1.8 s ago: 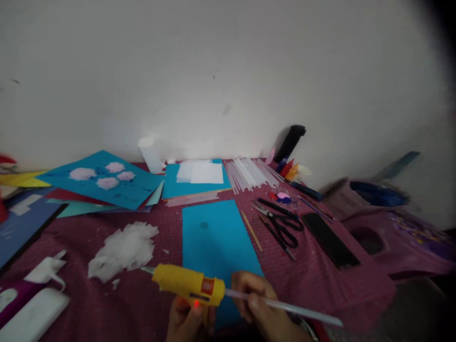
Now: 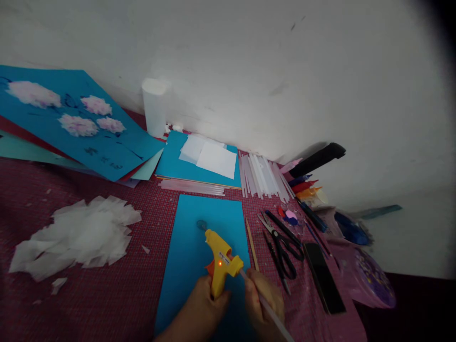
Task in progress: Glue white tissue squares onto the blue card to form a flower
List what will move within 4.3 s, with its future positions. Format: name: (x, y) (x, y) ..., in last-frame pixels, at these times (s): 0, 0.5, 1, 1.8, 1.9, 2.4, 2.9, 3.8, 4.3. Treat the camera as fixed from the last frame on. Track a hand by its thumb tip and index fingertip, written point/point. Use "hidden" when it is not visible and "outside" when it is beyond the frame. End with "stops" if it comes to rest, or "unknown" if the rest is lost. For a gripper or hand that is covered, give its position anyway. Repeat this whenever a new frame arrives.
yellow hot glue gun: (222, 257) (224, 259) (222, 258) (222, 257) (222, 257) (222, 257) (227, 263) (238, 249) (230, 236)
long translucent glue stick: (268, 306) (271, 314) (267, 307) (267, 305) (266, 305) (267, 304) (274, 316) (308, 266) (298, 233)
right hand: (249, 282)/(240, 292) (253, 290)/(256, 314) (249, 280)/(242, 298) (246, 275)/(237, 287) (246, 275)/(238, 291) (246, 274)/(239, 293) (235, 286)/(233, 276) (238, 253)/(234, 258) (231, 247)/(231, 242)

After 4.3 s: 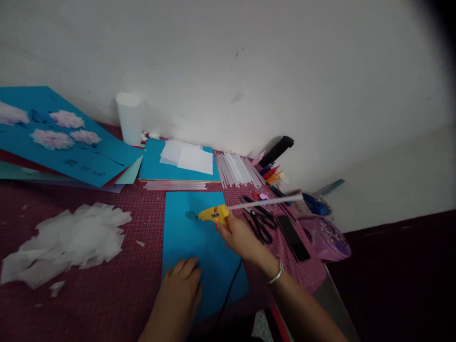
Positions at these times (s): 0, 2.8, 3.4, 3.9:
yellow hot glue gun: (215, 216) hidden hidden outside
long translucent glue stick: (265, 202) hidden hidden (65, 207)
flat wooden stick: (235, 219) (235, 219) (238, 216) (246, 232)
right hand: (217, 224)/(216, 222) (245, 228)/(241, 229) (242, 229)/(236, 214) (245, 238)/(240, 234)

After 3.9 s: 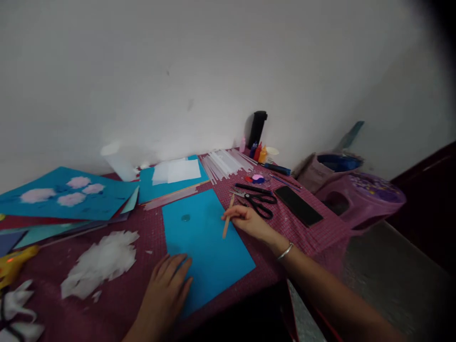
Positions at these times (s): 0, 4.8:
flat wooden stick: (228, 216) (244, 241)
right hand: (230, 221)/(224, 219) (253, 231)/(247, 237)

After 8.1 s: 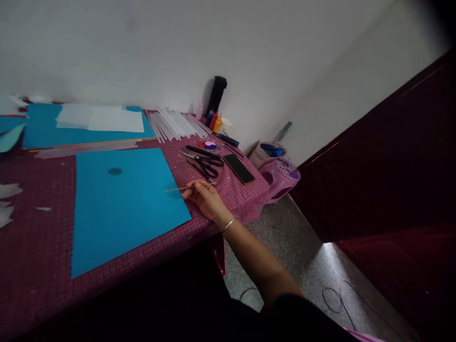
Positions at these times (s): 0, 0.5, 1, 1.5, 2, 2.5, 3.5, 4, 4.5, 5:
flat wooden stick: (187, 188) (185, 177) (139, 152) (145, 156) (145, 156) (143, 155) (119, 141) (93, 161) (136, 134) (135, 138)
small white tissue square: hidden hidden hidden hidden hidden hidden (84, 171) (78, 180) (94, 163) (103, 153)
right hand: (194, 183)/(188, 187) (187, 173)/(182, 178) (142, 146)/(136, 153) (147, 151)/(140, 158) (147, 151)/(140, 158) (144, 149)/(139, 158) (113, 147)/(120, 151) (81, 176)/(95, 170) (123, 130)/(122, 133) (131, 138)/(128, 143)

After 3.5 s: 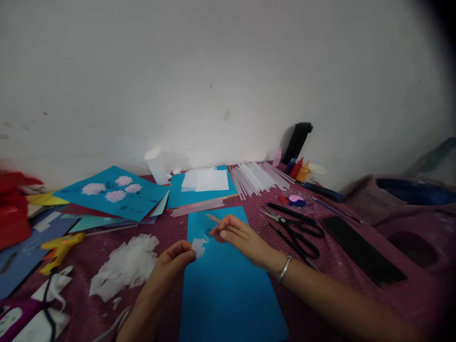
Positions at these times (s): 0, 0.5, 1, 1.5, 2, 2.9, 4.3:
flat wooden stick: (224, 224) (206, 244) (233, 207) (230, 206) (230, 206) (222, 205) (222, 208)
small white tissue square: (199, 247) (196, 258) (202, 229) (205, 212) (206, 218) (209, 221) (212, 225)
left hand: (198, 252)/(194, 255) (198, 261)/(192, 265) unknown
right hand: (221, 233)/(224, 232) (200, 260)/(207, 251) (225, 206)/(223, 206) (227, 207)/(224, 210) (229, 204)/(224, 208) (219, 200)/(218, 208) (219, 205)/(217, 211)

